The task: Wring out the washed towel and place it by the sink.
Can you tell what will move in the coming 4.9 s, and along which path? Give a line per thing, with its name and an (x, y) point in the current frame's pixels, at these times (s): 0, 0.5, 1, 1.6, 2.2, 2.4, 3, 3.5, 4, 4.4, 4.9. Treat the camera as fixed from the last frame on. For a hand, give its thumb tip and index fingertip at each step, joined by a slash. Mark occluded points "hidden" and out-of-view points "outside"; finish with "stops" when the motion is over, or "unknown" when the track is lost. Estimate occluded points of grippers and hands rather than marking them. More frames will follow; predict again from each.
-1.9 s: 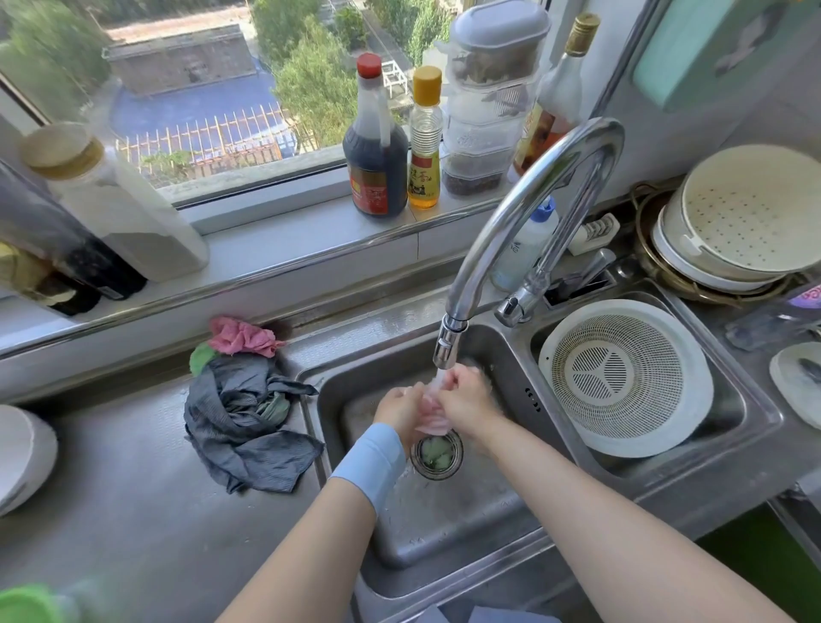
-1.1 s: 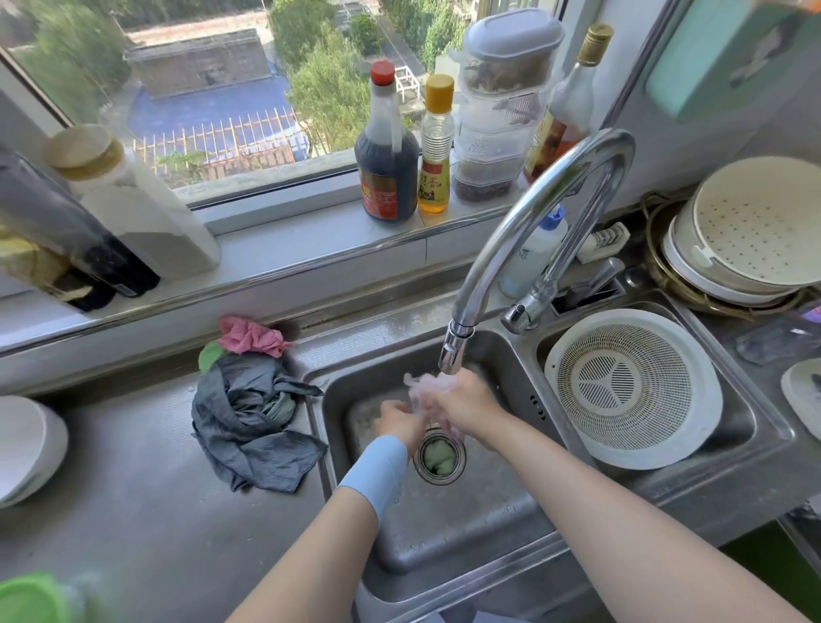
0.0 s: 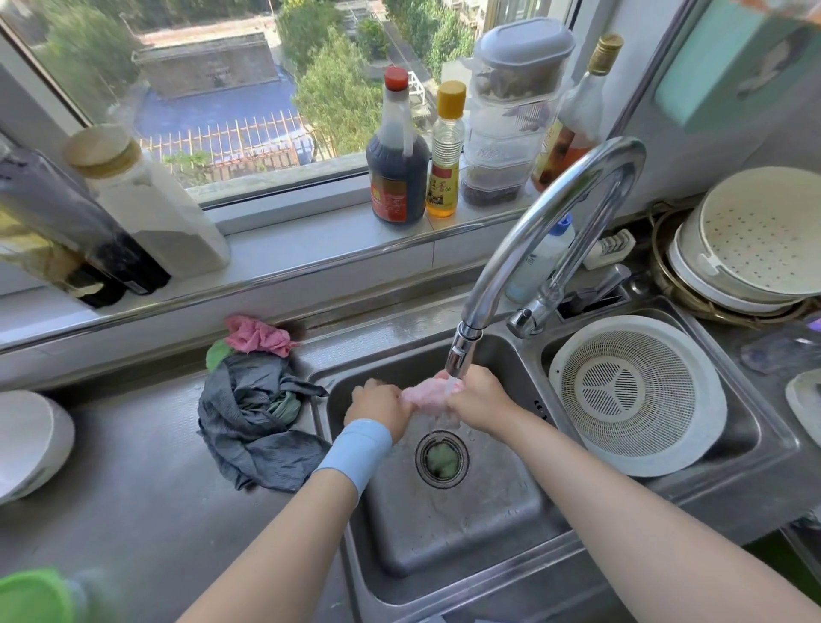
light pink towel: (431, 394) (447, 407) (445, 395) (465, 395) (438, 394) (454, 414) (467, 424) (450, 395) (453, 413) (443, 409) (393, 394)
left hand: (410, 397)/(399, 409) (431, 381)/(438, 389) (438, 390)/(441, 395) (456, 389)/(457, 393) (446, 390)/(443, 396) (446, 371)/(452, 389) (450, 378)/(454, 378) (464, 427)/(450, 374) (450, 419)/(436, 411) (447, 424)/(437, 417) (423, 441)/(416, 423)
right hand: (430, 397)/(438, 395) (450, 416)/(447, 392) (456, 398)/(466, 384) (465, 403)/(455, 418) (436, 391)/(446, 391) (453, 404)/(445, 404) (456, 370)/(445, 401) (449, 388)/(441, 376) (456, 389)/(467, 405) (438, 453)/(425, 392) (419, 411)/(410, 364)

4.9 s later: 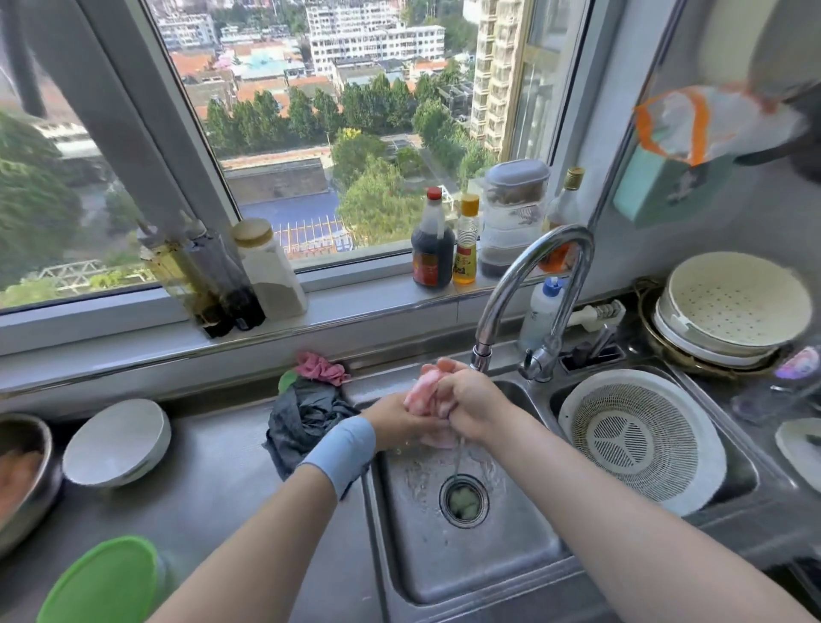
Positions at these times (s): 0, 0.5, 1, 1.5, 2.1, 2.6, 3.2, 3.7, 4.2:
light pink towel: (426, 392) (396, 385) hidden hidden hidden hidden hidden (329, 372) (286, 394)
left hand: (447, 429)/(442, 420) (427, 375)/(438, 386) (454, 395)/(449, 401) (448, 393)/(444, 386) (442, 395)/(438, 380) (445, 430)/(434, 412) (426, 431)/(431, 398) (320, 384)/(317, 353) (341, 394)/(343, 374)
right hand: (445, 404)/(439, 368) (436, 418)/(406, 409) (428, 385)/(394, 327) (465, 349)/(469, 355) (455, 406)/(465, 411) (452, 393)/(438, 375) (448, 440)/(445, 447) (328, 386)/(335, 352) (360, 415)/(357, 402)

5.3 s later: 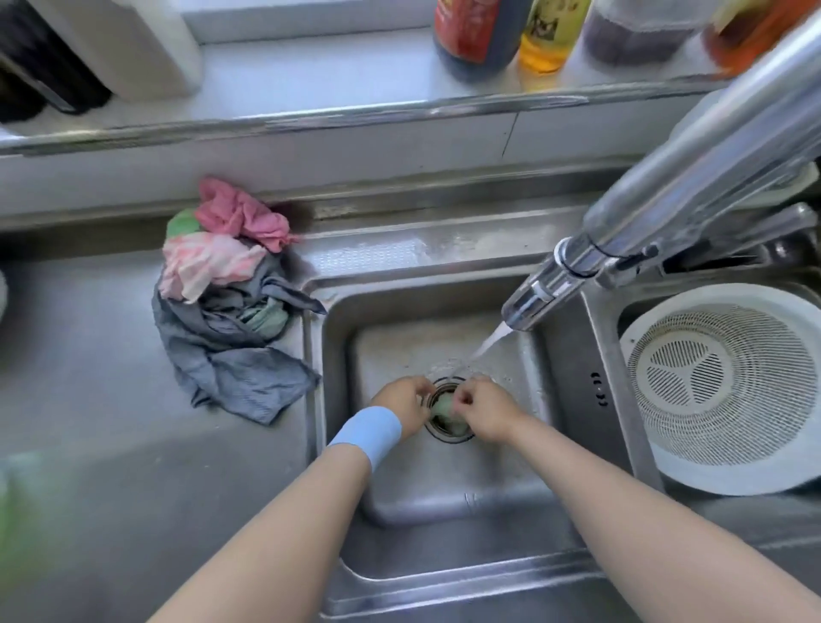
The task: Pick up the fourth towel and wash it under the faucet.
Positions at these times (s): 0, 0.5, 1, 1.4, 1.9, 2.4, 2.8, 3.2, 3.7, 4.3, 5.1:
light green towel: (446, 410) (473, 382) (494, 359) (478, 358) (503, 380) (463, 356) (480, 392) (502, 378) (483, 360) (491, 364) (475, 367)
left hand: (428, 407)/(434, 391) (465, 353)/(464, 365) (497, 343)/(497, 360) (479, 332)/(474, 344) (500, 349)/(490, 342) (450, 356)/(443, 347) (459, 333)/(479, 349) (495, 363)/(496, 371) (480, 324)/(484, 336) (475, 332)/(453, 354) (457, 300)/(467, 316)
right hand: (454, 407)/(457, 411) (482, 373)/(505, 340) (523, 345)/(520, 351) (519, 338)/(504, 337) (491, 350)/(475, 340) (479, 321)/(495, 346) (468, 352)/(468, 347) (517, 333)/(505, 337) (520, 337)/(533, 327) (520, 332)/(493, 346) (491, 361)/(518, 381)

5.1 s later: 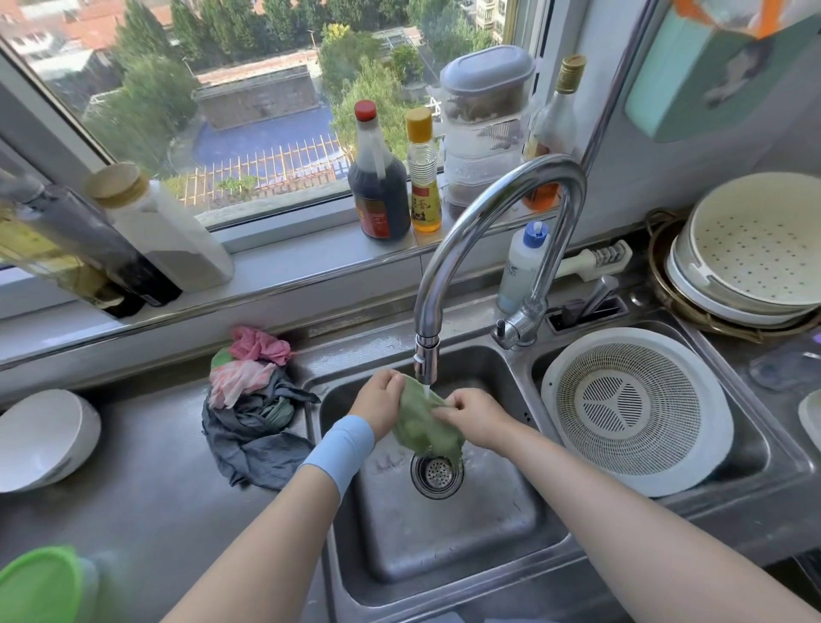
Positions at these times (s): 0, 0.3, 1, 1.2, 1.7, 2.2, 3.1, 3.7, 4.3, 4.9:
left hand: (400, 374)/(408, 384) (413, 380)/(409, 386) (429, 391)/(431, 398) (433, 390)/(439, 404) (432, 407)/(443, 401) (420, 389)/(432, 388) (412, 403)/(407, 405) (434, 402)/(446, 392) (427, 405)/(416, 399) (420, 403)/(415, 416)
right hand: (432, 412)/(451, 423) (436, 386)/(423, 388) (429, 387)/(422, 387) (441, 379)/(439, 377) (436, 383)/(439, 392) (416, 388)/(413, 393) (417, 405)/(420, 413) (430, 371)/(430, 387) (434, 396)/(428, 395) (423, 396)/(425, 394)

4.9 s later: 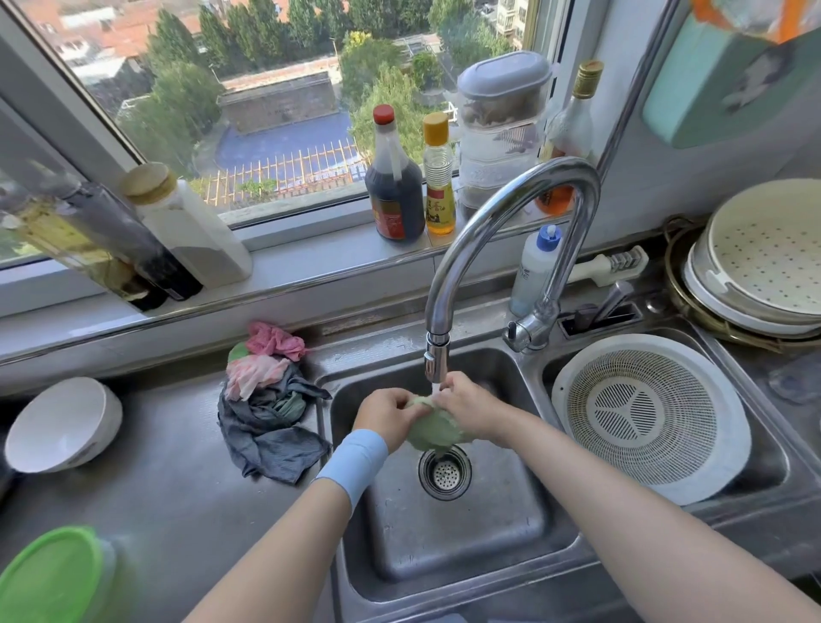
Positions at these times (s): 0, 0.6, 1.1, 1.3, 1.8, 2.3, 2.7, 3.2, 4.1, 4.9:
light green towel: (434, 424) (440, 414) (431, 410) (432, 405) (438, 411) (444, 417) (435, 409) (432, 396) (434, 432) (418, 402)
left hand: (429, 402)/(424, 415) (430, 412)/(435, 413) (429, 382)/(441, 383) (419, 399)/(425, 382) (428, 396)/(450, 412) (427, 416)/(427, 391) (428, 397)/(428, 392) (450, 400)/(460, 388) (430, 391)/(437, 408) (411, 389)/(422, 383)
right hand: (432, 396)/(435, 393) (421, 388)/(428, 398) (433, 383)/(430, 399) (425, 426)/(429, 403) (453, 361)/(427, 384) (459, 439)/(456, 398) (440, 385)/(428, 397) (447, 378)/(447, 395) (427, 392)/(430, 400) (417, 402)/(422, 415)

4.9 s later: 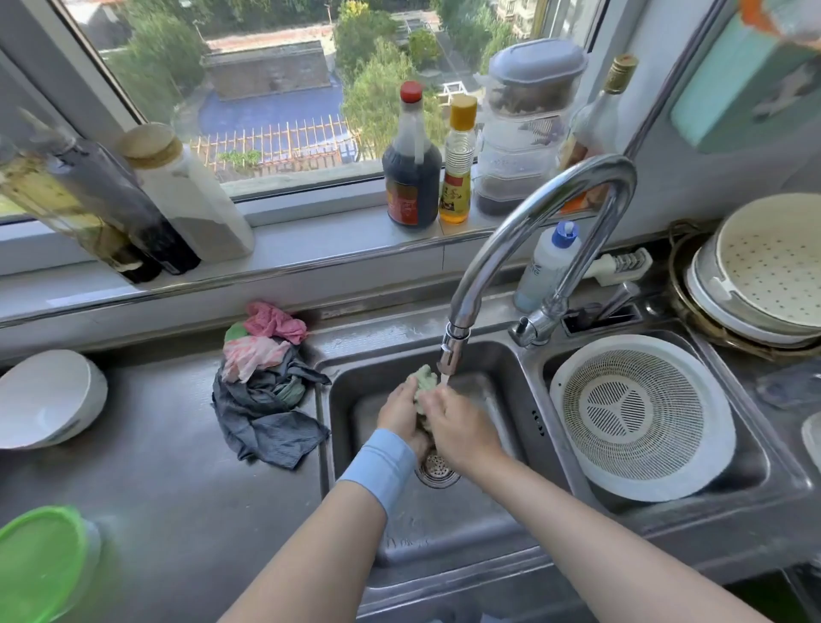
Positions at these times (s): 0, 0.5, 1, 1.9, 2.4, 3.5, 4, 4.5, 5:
light green towel: (425, 392) (442, 385) (435, 403) (432, 395) (442, 399) (423, 386) (438, 384) (423, 389) (409, 395)
left hand: (418, 379)/(428, 373) (445, 383)/(460, 387) (418, 395)/(438, 391) (441, 382)/(452, 378) (433, 382)/(449, 385) (412, 378)/(427, 408) (429, 396)/(437, 375) (434, 396)/(460, 372) (367, 372)/(382, 380)
right hand: (425, 392)/(428, 405) (429, 377)/(449, 380) (429, 358)/(435, 390) (428, 374)/(424, 381) (446, 377)/(441, 390) (410, 380)/(407, 371) (435, 371)/(431, 374) (438, 376)/(425, 379) (435, 388)/(424, 395)

